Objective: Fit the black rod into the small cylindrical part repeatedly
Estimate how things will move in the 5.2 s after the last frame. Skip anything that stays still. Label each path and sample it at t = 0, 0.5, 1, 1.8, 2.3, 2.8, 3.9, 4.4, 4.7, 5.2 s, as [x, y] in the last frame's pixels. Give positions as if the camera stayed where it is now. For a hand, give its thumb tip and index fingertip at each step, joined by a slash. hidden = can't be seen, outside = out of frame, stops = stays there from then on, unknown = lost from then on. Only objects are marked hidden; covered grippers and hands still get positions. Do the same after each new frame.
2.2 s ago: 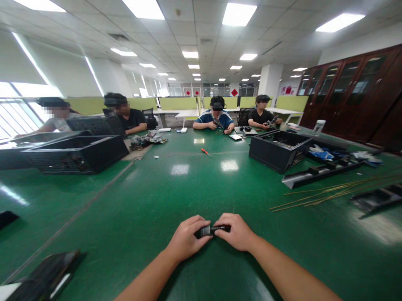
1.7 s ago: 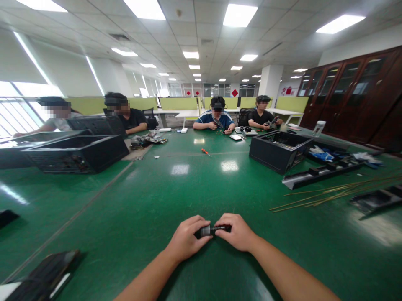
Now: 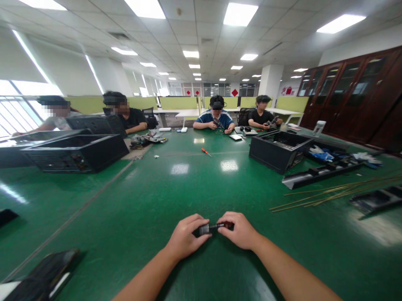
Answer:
small metal cylindrical part with black rod: [205, 229] [204, 228] [203, 228] [202, 226] [176, 206] [119, 229] [125, 229] [125, 229] [125, 229] [122, 231]
left hand: [208, 234]/[210, 222] [208, 233]/[210, 221] [207, 233]/[209, 221] [206, 230]/[208, 220] [181, 209]/[179, 201] [127, 223]/[121, 216] unknown
right hand: [220, 229]/[216, 227] [222, 228]/[218, 226] [223, 228]/[219, 225] [224, 225]/[221, 223] [224, 224]/[221, 222] [222, 226]/[218, 223] [219, 217]/[210, 227] [217, 220]/[210, 228] stops

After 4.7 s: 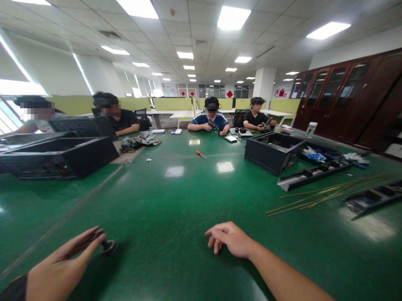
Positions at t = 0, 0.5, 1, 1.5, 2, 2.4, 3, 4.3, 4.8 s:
small metal cylindrical part with black rod: [108, 247] [105, 248] [202, 231] [202, 236] stops
right hand: [211, 230]/[205, 238] [210, 232]/[204, 236] [212, 236]/[212, 214] [212, 241]/[209, 234] [212, 239]/[209, 236] stops

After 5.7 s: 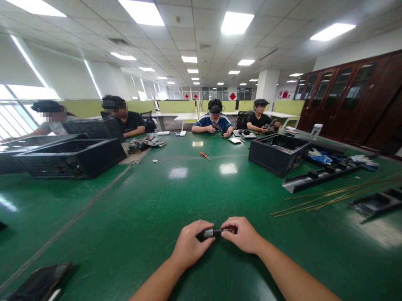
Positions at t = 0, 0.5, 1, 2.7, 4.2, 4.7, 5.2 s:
small metal cylindrical part with black rod: [209, 232] [208, 232] [207, 230] [121, 240] [121, 240] [121, 240] [156, 236]
left hand: [212, 237]/[215, 227] [212, 237]/[214, 227] [210, 235]/[213, 225] [122, 225]/[107, 219] unknown
right hand: [223, 234]/[220, 232] [224, 233]/[221, 232] [225, 231]/[223, 230] [224, 227]/[221, 229] [217, 241]/[214, 243] [217, 245]/[213, 243] [217, 247]/[213, 244]

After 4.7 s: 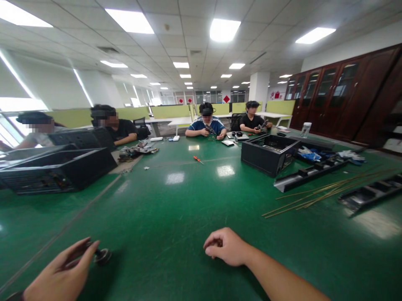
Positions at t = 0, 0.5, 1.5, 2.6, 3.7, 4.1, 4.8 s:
small metal cylindrical part with black rod: [102, 255] [142, 248] [197, 238] [200, 241] stops
right hand: [207, 253]/[203, 251] [207, 255]/[203, 252] [210, 245]/[206, 228] [208, 242]/[207, 243] stops

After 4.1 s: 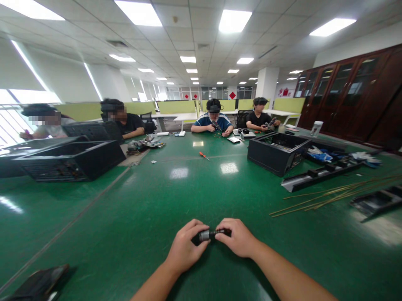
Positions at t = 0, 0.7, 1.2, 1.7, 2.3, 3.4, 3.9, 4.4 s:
small metal cylindrical part with black rod: [205, 235] [204, 235] [203, 235] [203, 234] [202, 234] [165, 212] [108, 237] hidden
left hand: [207, 238]/[210, 230] [206, 239]/[209, 229] [206, 238]/[209, 229] [205, 238]/[208, 229] [204, 237]/[207, 228] [170, 212]/[167, 206] [121, 232]/[116, 232] [137, 226]/[132, 212]
right hand: [217, 236]/[215, 236] [217, 235]/[216, 236] [218, 235]/[216, 235] [219, 234]/[217, 234] [220, 233]/[218, 233] [227, 222]/[226, 221] [226, 225]/[223, 223] [219, 221]/[215, 227]

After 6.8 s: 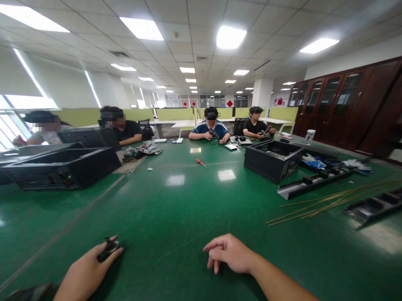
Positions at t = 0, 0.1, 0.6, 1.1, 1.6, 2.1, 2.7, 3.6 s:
small metal cylindrical part with black rod: [111, 247] [133, 242] [200, 242] [200, 245] stops
left hand: [121, 247]/[117, 241] [143, 244]/[141, 235] [206, 247]/[211, 235] [205, 251]/[210, 241] stops
right hand: [208, 256]/[202, 254] [208, 257]/[202, 246] [213, 251]/[213, 224] [210, 248]/[207, 246] stops

